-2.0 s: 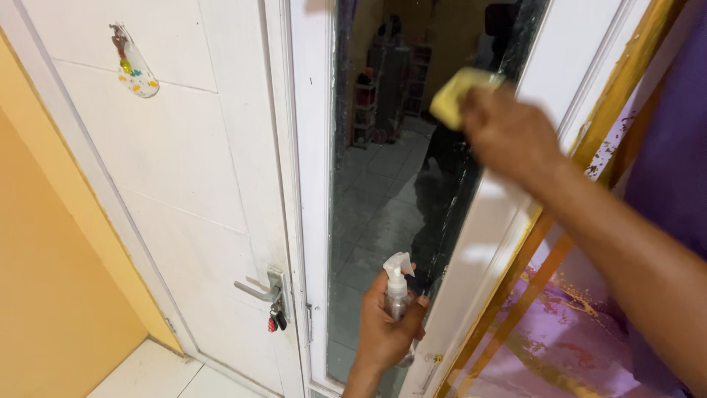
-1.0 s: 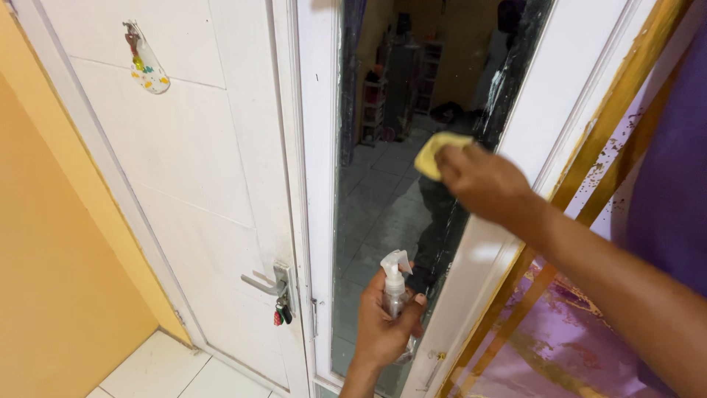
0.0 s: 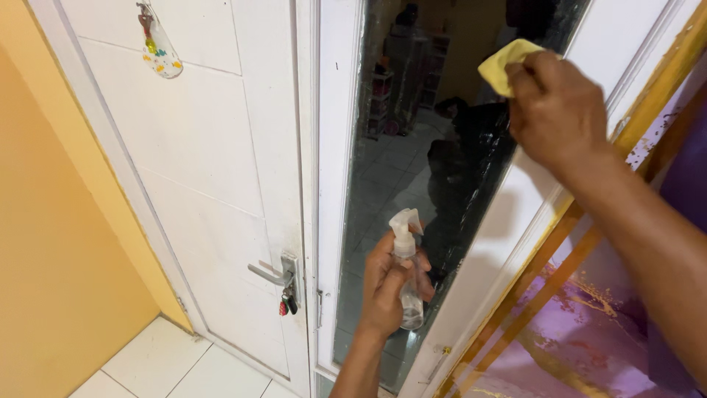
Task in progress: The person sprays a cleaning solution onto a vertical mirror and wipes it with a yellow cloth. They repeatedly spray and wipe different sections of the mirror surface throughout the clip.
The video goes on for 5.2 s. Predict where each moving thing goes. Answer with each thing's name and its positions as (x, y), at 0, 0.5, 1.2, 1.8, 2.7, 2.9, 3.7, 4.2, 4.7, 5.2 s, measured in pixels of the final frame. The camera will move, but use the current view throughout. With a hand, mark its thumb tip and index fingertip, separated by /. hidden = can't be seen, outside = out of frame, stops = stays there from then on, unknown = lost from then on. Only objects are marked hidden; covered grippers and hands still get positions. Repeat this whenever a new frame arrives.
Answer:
clear spray bottle: (408, 271) (406, 273) (398, 282) (385, 263) (400, 263) (405, 271) (407, 276) (411, 269) (417, 271) (419, 281)
yellow cloth: (508, 65) (502, 70) (502, 68) (483, 83) (448, 144) (522, 10) (454, 129) (476, 31) outside outside
left hand: (407, 262)/(419, 226) (408, 265)/(419, 232) (397, 277)/(412, 243) (384, 254)/(396, 222) (405, 250)/(416, 229) (408, 256)/(420, 242) (413, 261)/(423, 246) (417, 255)/(427, 241) (423, 256)/(434, 249) (428, 267)/(435, 270)
right hand: (512, 101)/(505, 84) (507, 107)/(499, 91) (502, 103)/(496, 87) (494, 112)/(484, 97) (467, 157)/(459, 144) (523, 61)/(514, 39) (466, 128)/(464, 123) (488, 56)/(482, 45) (531, 31)/(526, 12) (549, 6)/outside

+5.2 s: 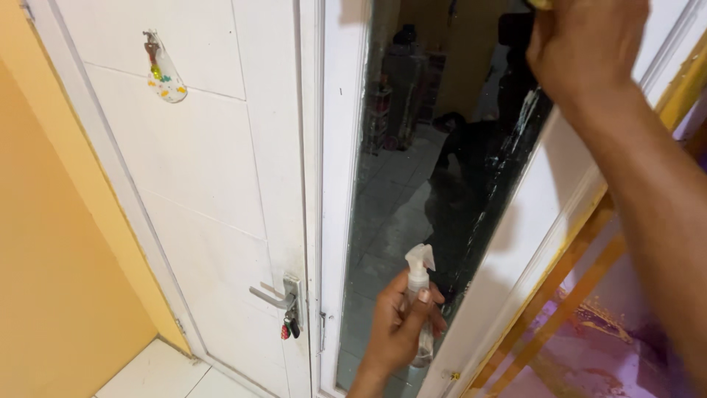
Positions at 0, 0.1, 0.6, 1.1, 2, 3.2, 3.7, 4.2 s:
clear spray bottle: (420, 303) (421, 301) (409, 307) (403, 310) (388, 296) (364, 282) (371, 289) (363, 290)
yellow cloth: (539, 3) (473, 29) (481, 12) (477, 7) (420, 137) (387, 91) (374, 124) (362, 115)
left hand: (428, 289)/(435, 291) (428, 290)/(436, 290) (416, 292)/(425, 284) (416, 299)/(416, 277) (388, 286)/(393, 256) (354, 272)/(369, 241) (362, 276)/(379, 251) (355, 276)/(373, 251)
right hand: (534, 32)/(525, 17) (496, 56)/(485, 42) (495, 33)/(485, 18) (492, 28)/(486, 20) (441, 141)/(431, 131) (407, 97)/(397, 89) (397, 128)/(385, 122) (386, 119)/(372, 107)

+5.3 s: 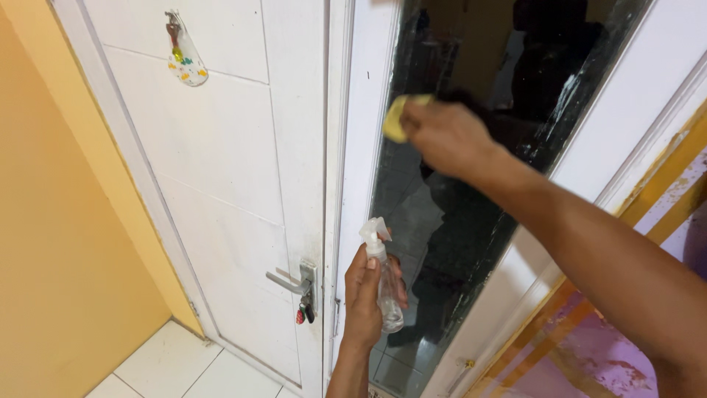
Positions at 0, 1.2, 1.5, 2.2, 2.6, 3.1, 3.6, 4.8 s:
clear spray bottle: (382, 276) (422, 264) (413, 253) (398, 270) (390, 272) (394, 276) (405, 279) (424, 290)
yellow cloth: (402, 116) (421, 114) (436, 90) (418, 100) (401, 127) (398, 180) (419, 195) (454, 211)
left hand: (375, 256)/(389, 232) (417, 241)/(436, 224) (407, 233)/(422, 215) (393, 254)/(402, 232) (383, 257)/(390, 233) (390, 258)/(398, 237) (401, 262)/(408, 240) (421, 291)/(423, 248)
right hand: (420, 131)/(410, 117) (439, 127)/(431, 115) (456, 112)/(445, 95) (427, 125)/(424, 113) (411, 152)/(408, 140) (402, 189)/(402, 180) (431, 201)/(426, 188) (465, 221)/(459, 203)

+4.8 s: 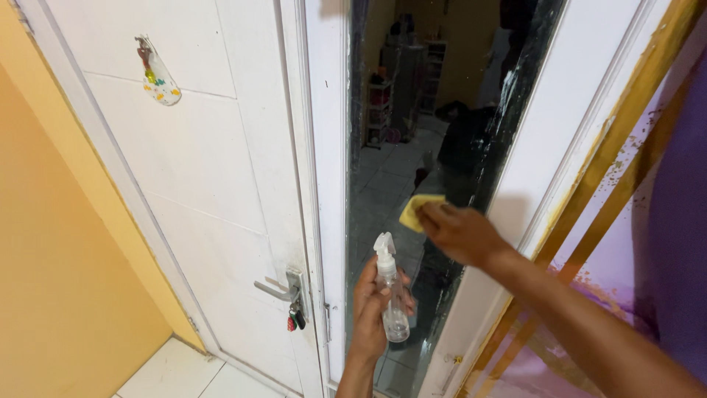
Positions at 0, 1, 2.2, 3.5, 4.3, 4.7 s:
clear spray bottle: (390, 289) (402, 293) (424, 303) (412, 298) (407, 297) (406, 293)
yellow cloth: (420, 211) (450, 175) (468, 178) (453, 241) (451, 238) (432, 274)
left hand: (386, 290)/(389, 248) (400, 291)/(405, 257) (422, 299)/(425, 263) (410, 292)/(414, 261) (405, 291)/(410, 262) (402, 287)/(406, 259)
right hand: (431, 219)/(425, 203) (446, 204)/(447, 175) (469, 201)/(466, 176) (458, 257)/(454, 230) (454, 263)/(451, 238) (438, 288)/(436, 265)

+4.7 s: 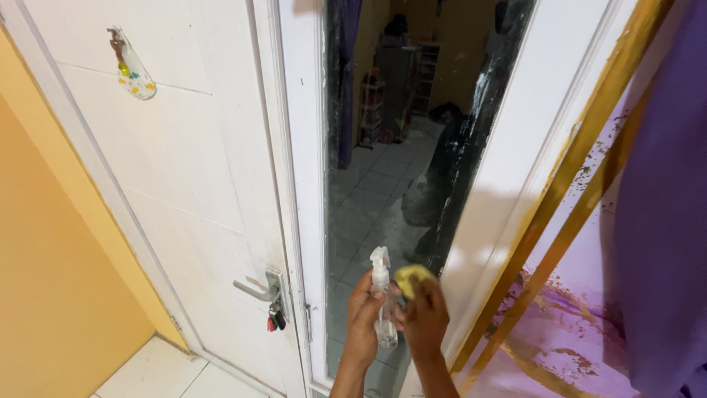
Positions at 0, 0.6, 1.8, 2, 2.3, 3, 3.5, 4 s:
clear spray bottle: (383, 298) (371, 299) (368, 302) (365, 303) (371, 303) (364, 305) stops
yellow cloth: (413, 279) (418, 274) (430, 226) (419, 271) (442, 185) (427, 191) (429, 203) (404, 268)
left hand: (379, 292)/(385, 264) (363, 278)/(378, 265) (358, 281)/(374, 269) (356, 282)/(372, 268) (362, 284)/(378, 272) (355, 283)/(371, 271) (355, 289)/(371, 274) (356, 289)/(372, 274)
right hand: (418, 293)/(416, 269) (422, 291)/(419, 265) (432, 251)/(429, 223) (425, 285)/(418, 261) (441, 221)/(438, 195) (431, 217)/(425, 196) (432, 228)/(428, 210) (417, 282)/(407, 261)

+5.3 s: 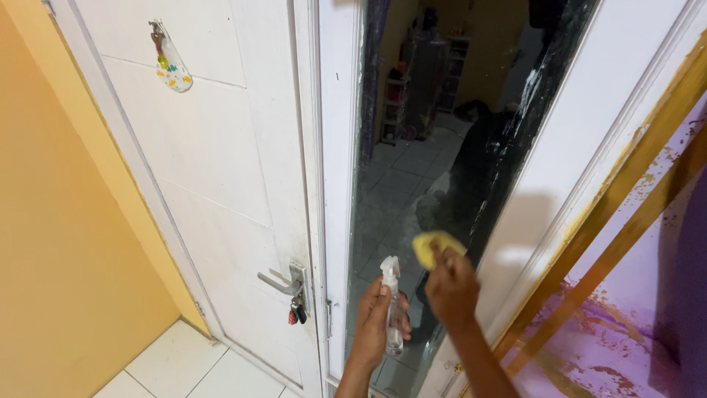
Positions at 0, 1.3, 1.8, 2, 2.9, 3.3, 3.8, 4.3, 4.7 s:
clear spray bottle: (392, 306) (382, 303) (380, 305) (379, 302) (377, 297) (380, 295) (372, 295) stops
yellow cloth: (436, 247) (460, 179) (427, 243) (443, 199) (430, 224) (424, 234) (405, 254) (432, 189) (405, 269)
left hand: (385, 285)/(399, 274) (375, 283)/(390, 272) (373, 285)/(388, 273) (371, 281)/(388, 268) (367, 276)/(382, 263) (372, 275)/(387, 262) (364, 275)/(379, 264) stops
right hand: (440, 263)/(436, 238) (456, 210)/(457, 184) (426, 264)/(425, 240) (445, 223)/(443, 197) (428, 243)/(428, 220) (424, 252)/(422, 232) (409, 267)/(403, 246) (433, 212)/(429, 190) (404, 280)/(402, 261)

